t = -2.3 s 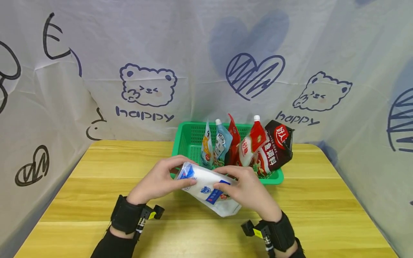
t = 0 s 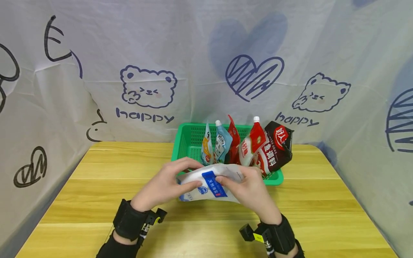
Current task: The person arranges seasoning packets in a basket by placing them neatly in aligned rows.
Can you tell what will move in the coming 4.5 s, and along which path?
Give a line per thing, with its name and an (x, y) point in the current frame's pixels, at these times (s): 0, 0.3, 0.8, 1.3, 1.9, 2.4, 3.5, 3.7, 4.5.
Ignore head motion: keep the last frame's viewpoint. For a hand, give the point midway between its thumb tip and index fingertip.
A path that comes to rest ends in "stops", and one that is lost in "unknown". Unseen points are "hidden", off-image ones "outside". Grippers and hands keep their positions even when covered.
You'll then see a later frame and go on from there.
white and blue salt pouch: (208, 184) (206, 185) (205, 175) (202, 167) (201, 167) (195, 187) (198, 176) (193, 162) (191, 150)
left hand: (202, 175) (202, 176) (196, 169) (191, 161) (189, 158) (183, 171) (189, 153) (187, 141) (187, 133)
right hand: (215, 173) (212, 174) (216, 166) (210, 167) (206, 169) (200, 184) (210, 178) (215, 174) (216, 177)

